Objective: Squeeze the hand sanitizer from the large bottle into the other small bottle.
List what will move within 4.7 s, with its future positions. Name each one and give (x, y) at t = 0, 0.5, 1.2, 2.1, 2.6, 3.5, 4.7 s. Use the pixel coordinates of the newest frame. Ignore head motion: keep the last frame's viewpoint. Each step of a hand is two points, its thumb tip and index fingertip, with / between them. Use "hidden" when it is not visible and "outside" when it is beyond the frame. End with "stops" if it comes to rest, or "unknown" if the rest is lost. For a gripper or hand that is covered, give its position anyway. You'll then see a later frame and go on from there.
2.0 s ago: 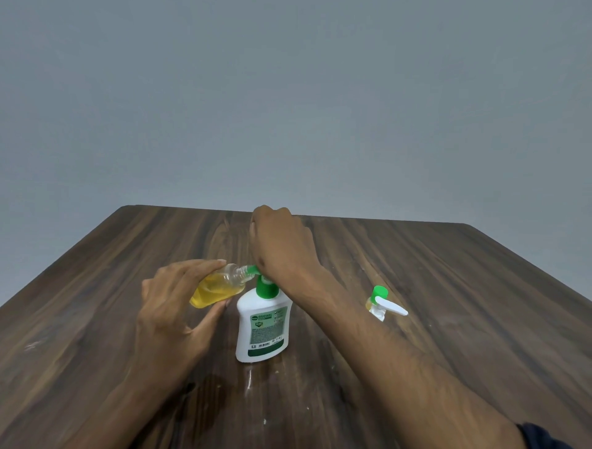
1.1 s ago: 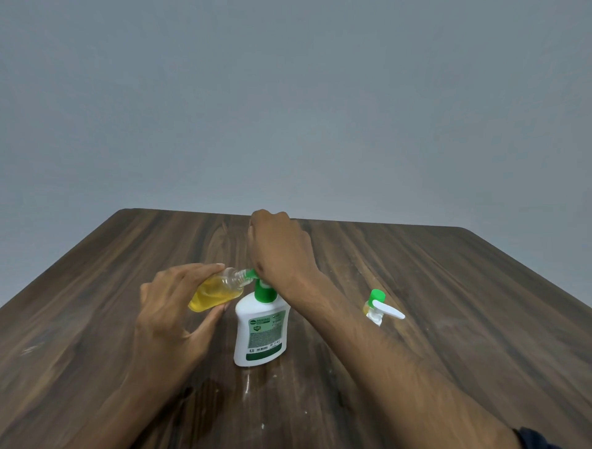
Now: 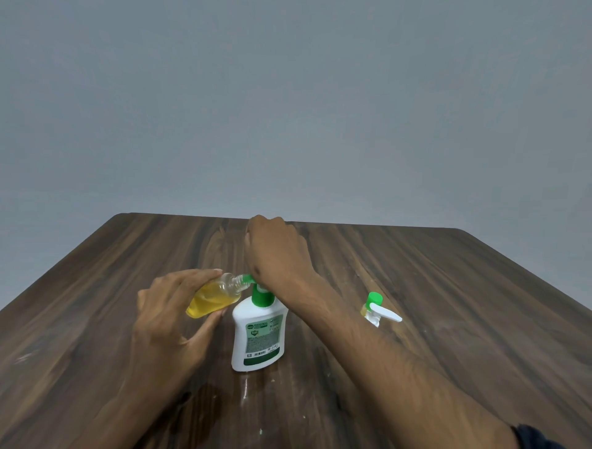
left hand: (224, 312)/(216, 279) (223, 312)/(217, 278) (224, 313)/(216, 278) (223, 313)/(215, 279) (226, 314)/(216, 279) (224, 314)/(216, 277) (222, 308)/(196, 259)

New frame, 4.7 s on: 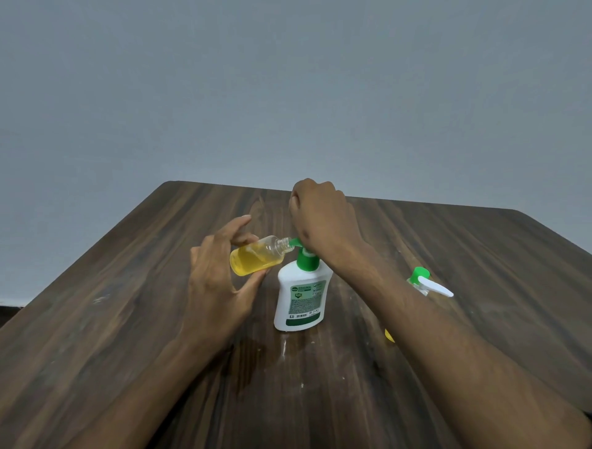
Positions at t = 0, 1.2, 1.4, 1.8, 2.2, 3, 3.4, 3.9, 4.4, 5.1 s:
left hand: (267, 270)/(245, 221) (276, 271)/(250, 223) (277, 271)/(249, 224) (274, 275)/(251, 229) (267, 275)/(248, 234) (272, 274)/(258, 245) stops

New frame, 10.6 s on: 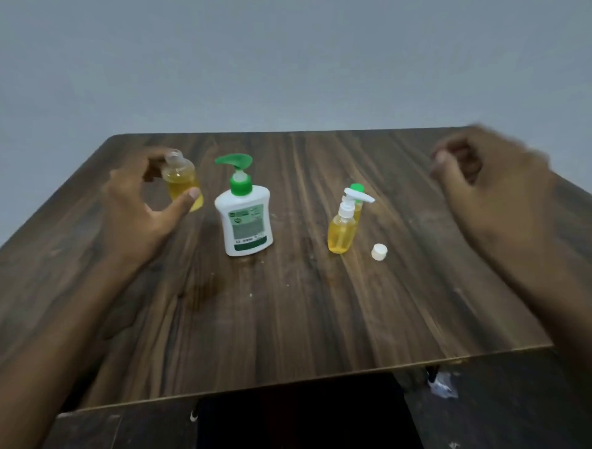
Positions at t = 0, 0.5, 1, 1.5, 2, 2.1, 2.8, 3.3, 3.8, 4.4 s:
small clear bottle of yellow liquid: (182, 181) (282, 242) (311, 263) (309, 264) (309, 265) (308, 266) (307, 265) (307, 265) (306, 266) (316, 233)
small white screw cap: (379, 252) (386, 250) (368, 239) (309, 242) (303, 240) (303, 237) (304, 244) (305, 238) (309, 243) (321, 214)
left hand: (194, 186)/(178, 158) (295, 255)/(279, 223) (318, 278)/(311, 249) (319, 275)/(309, 241) (318, 279)/(307, 250) (318, 279)/(308, 251) (319, 280)/(309, 254) (318, 280)/(311, 255) (313, 282)/(314, 251) (325, 249)/(320, 217)
right hand: (447, 154)/(438, 156) (375, 255)/(376, 244) (357, 254)/(364, 230) (318, 243)/(304, 237) (295, 241)/(314, 237) (288, 240)/(316, 237) (303, 260)/(299, 236) (285, 238)/(322, 241) (304, 256)/(315, 253) (394, 257)/(393, 244)

